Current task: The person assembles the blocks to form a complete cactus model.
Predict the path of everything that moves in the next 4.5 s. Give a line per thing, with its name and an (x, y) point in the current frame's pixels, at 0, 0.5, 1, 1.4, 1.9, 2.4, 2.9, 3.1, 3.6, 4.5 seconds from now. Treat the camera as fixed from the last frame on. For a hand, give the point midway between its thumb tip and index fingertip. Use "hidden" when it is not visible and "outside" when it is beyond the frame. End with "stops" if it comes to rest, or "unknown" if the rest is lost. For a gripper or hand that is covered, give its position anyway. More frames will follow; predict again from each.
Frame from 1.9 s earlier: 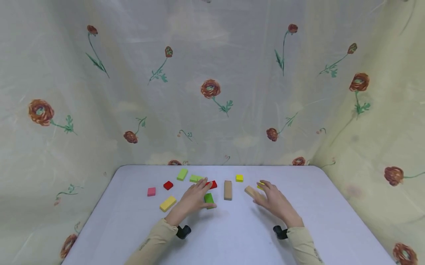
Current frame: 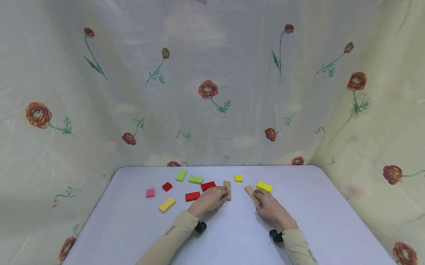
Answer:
long natural wooden block: (227, 191) (227, 190) (228, 195) (228, 202) (226, 211) (225, 224) (226, 241) (226, 247) (227, 251) (227, 252)
left hand: (231, 192) (231, 192) (231, 197) (230, 204) (229, 215) (228, 229) (229, 246) (230, 253) (231, 261) (232, 262)

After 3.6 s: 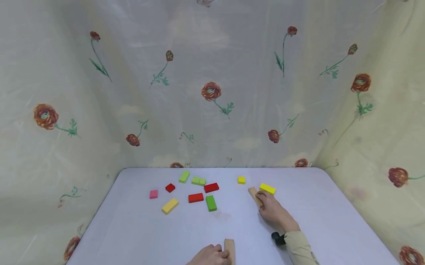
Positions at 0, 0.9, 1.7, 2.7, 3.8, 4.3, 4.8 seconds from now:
long natural wooden block: (256, 197) (256, 196) (256, 197) (250, 198) (228, 211) (226, 220) (227, 224)
right hand: (260, 196) (260, 196) (260, 196) (253, 197) (234, 211) (233, 220) (233, 223)

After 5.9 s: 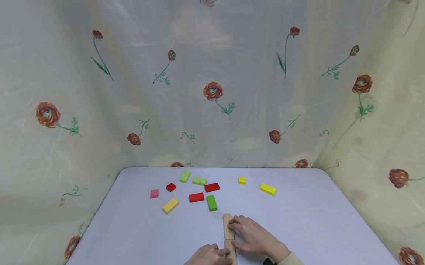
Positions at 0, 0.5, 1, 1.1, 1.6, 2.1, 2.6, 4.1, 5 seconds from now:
left hand: (236, 260) (236, 261) (236, 261) (236, 260) (235, 261) (235, 258) (235, 247) stops
right hand: (232, 228) (232, 228) (232, 227) (232, 226) (243, 207) (262, 190) (268, 185) (269, 191) (265, 185)

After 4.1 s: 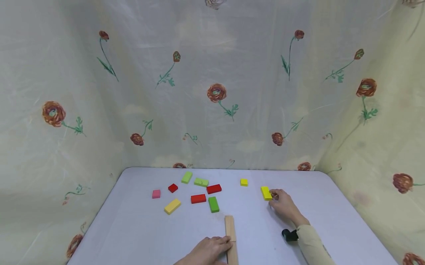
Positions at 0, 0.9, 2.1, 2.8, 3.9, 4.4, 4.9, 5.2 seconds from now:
small yellow square block: (244, 182) (244, 182) (244, 182) (244, 182) (238, 191) (233, 198) (231, 203) (230, 205)
right hand: (271, 193) (267, 187) (250, 178) (248, 179) (242, 189) (238, 194) (236, 198) (235, 199)

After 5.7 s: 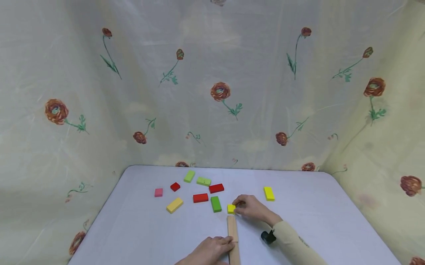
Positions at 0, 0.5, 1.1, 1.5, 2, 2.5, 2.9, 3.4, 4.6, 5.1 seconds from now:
bright yellow rectangular block: (269, 194) (269, 194) (269, 194) (269, 194) (269, 192) (269, 191) (268, 193) (268, 192) (263, 198) (258, 206)
right hand: (236, 203) (236, 206) (236, 206) (237, 201) (251, 189) (266, 185) (270, 188) (270, 189) (265, 195) (259, 201)

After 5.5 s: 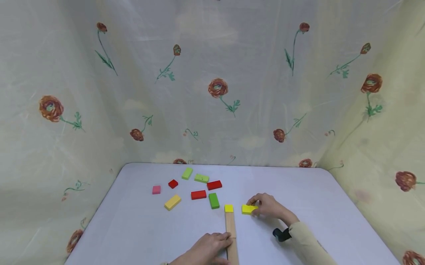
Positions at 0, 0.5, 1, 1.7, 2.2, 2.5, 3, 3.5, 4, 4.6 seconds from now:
bright yellow rectangular block: (250, 210) (246, 215) (245, 217) (243, 219) stops
right hand: (252, 205) (248, 209) (246, 212) (245, 214) (244, 214) (244, 215) (242, 211) (236, 194) (224, 192) (217, 194)

